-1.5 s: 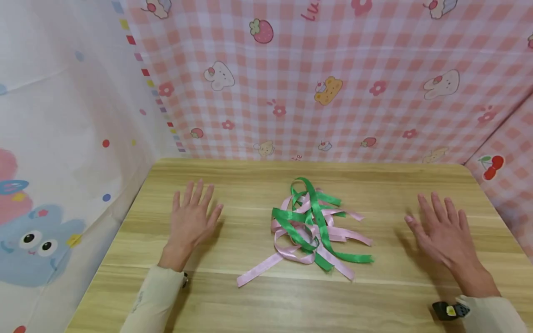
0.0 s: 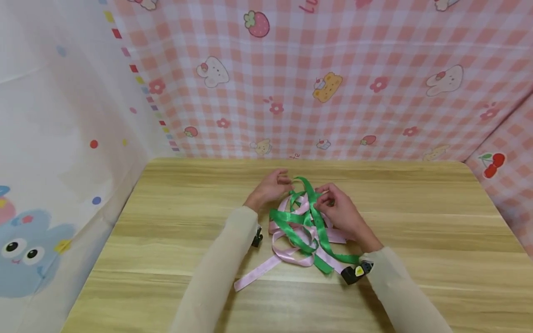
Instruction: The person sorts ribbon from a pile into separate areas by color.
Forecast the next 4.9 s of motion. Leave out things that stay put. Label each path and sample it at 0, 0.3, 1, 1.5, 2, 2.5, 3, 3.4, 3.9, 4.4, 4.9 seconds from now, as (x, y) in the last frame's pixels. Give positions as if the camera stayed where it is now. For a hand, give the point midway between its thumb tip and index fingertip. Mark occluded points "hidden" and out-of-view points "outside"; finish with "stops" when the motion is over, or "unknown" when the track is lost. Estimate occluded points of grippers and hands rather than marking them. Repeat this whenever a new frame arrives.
green satin ribbon: (313, 202) (315, 201) (331, 192) (329, 205) (321, 208) (313, 222) (312, 220) (308, 213) (306, 202) (306, 183) (305, 175)
left hand: (288, 178) (291, 182) (312, 171) (310, 186) (275, 197) (247, 206) (228, 202) (211, 197) (194, 185) (197, 174) (208, 171)
right hand: (312, 197) (316, 201) (322, 177) (318, 185) (339, 196) (361, 218) (378, 217) (391, 213) (410, 201) (410, 181) (396, 173)

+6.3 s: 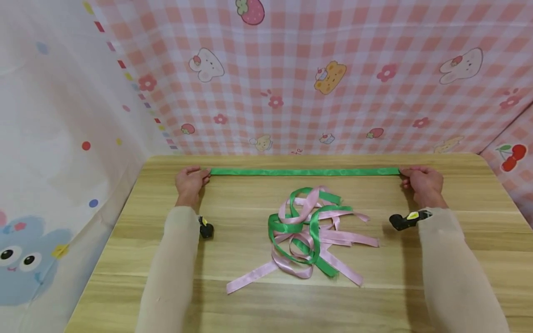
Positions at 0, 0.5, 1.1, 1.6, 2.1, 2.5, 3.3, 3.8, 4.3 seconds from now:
green satin ribbon: (289, 228) (289, 228) (289, 227) (298, 222) (308, 213) (326, 207) (315, 248) (317, 230) (319, 219)
left hand: (208, 168) (212, 169) (280, 220) (287, 218) (283, 206) (260, 194) (288, 216) (249, 215) (208, 209)
right hand: (394, 169) (391, 163) (294, 193) (299, 218) (317, 210) (352, 202) (302, 224) (327, 219) (377, 211)

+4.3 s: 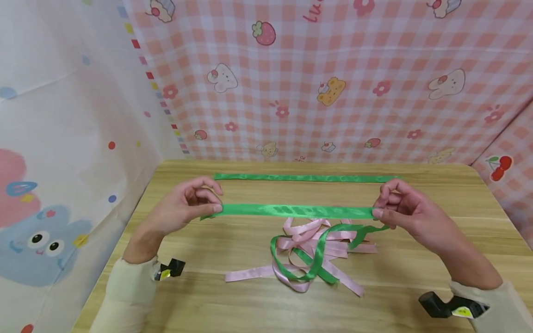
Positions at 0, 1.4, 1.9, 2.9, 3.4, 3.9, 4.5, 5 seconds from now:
green satin ribbon: (321, 212) (320, 208) (317, 205) (307, 185) stops
left hand: (222, 202) (210, 202) (204, 196) (212, 180) (215, 178) (215, 179) (214, 179) (211, 178)
right hand: (372, 206) (434, 202) (430, 201) (398, 183) stops

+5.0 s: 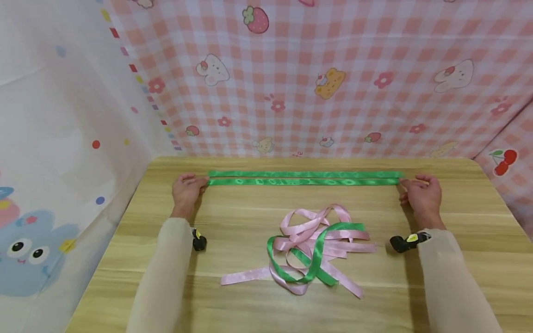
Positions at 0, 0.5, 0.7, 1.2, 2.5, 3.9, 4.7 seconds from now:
green satin ribbon: (297, 281) (297, 281) (297, 281) (298, 279) (324, 244) (320, 222) (319, 220)
left hand: (204, 176) (218, 179) (241, 191) (288, 248) (276, 223) (243, 210) (218, 206)
right hand: (401, 177) (384, 187) (352, 203) (302, 273) (360, 243) (375, 218) (400, 218)

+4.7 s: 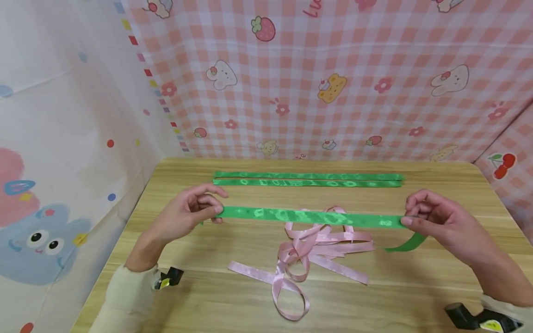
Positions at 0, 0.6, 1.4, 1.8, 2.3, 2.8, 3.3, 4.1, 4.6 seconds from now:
green satin ribbon: (321, 217) (320, 216) (319, 217) (319, 214) (318, 208) (309, 188) stops
left hand: (225, 202) (215, 201) (202, 196) (200, 195) (204, 193) (212, 181) (212, 181) (231, 182) (300, 225)
right hand: (399, 215) (416, 214) (430, 218) (437, 216) (428, 206) (402, 185) (397, 186) unknown

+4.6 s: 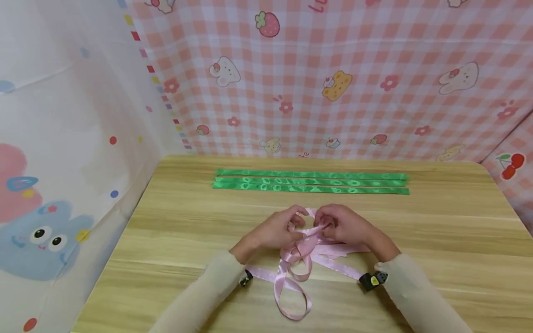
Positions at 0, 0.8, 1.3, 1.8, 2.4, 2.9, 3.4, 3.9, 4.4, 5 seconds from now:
pink satin ribbon: (311, 230) (317, 216) (321, 207) (320, 207) (316, 209) (312, 210) (312, 209) (308, 200) (309, 211) (311, 213)
left hand: (303, 224) (295, 211) (263, 202) (230, 199) (211, 199) (200, 198) (199, 196) (208, 193) (205, 199) (204, 199)
right hand: (316, 226) (336, 215) (378, 204) (412, 203) (419, 206) (424, 209) (430, 207) (407, 196) (413, 209) (418, 208)

